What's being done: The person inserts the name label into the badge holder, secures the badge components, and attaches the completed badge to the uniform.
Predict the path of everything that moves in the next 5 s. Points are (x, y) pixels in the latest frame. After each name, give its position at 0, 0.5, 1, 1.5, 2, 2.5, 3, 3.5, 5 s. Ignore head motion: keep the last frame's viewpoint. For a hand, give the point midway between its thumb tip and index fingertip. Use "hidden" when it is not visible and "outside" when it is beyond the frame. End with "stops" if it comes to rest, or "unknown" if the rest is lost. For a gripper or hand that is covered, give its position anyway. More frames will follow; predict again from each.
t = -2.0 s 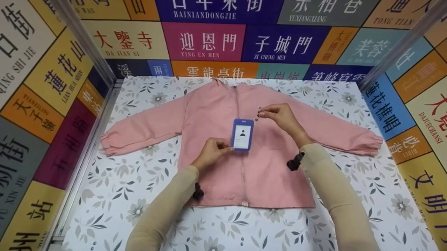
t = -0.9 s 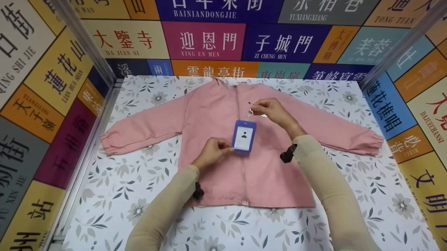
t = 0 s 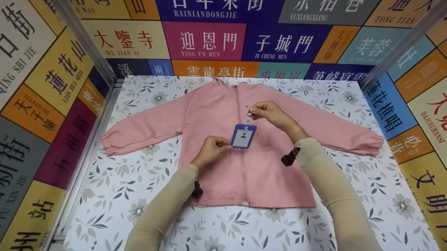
blue badge holder with metal clip: (243, 137) (241, 135) (240, 138) (238, 139) (232, 145) (231, 146) (234, 149) (232, 150) (228, 146)
left hand: (236, 143) (238, 134) (245, 128) (246, 126) (242, 127) (238, 128) (241, 131) (239, 133) (228, 126)
right hand: (254, 110) (250, 113) (248, 115) (245, 116) (242, 116) (239, 117) (239, 119) (239, 120) (224, 114)

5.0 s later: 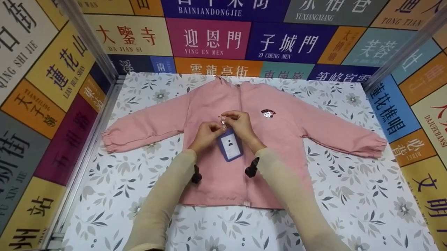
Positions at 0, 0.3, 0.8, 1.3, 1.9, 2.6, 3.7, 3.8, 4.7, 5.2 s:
left hand: (230, 126) (229, 127) (229, 129) (223, 121) (217, 111) (216, 114) stops

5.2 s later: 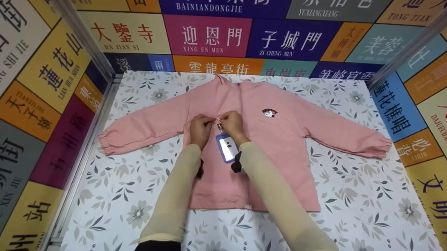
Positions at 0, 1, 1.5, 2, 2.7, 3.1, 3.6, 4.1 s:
blue badge holder with metal clip: (228, 148) (226, 147) (227, 146) (224, 145) (221, 145) stops

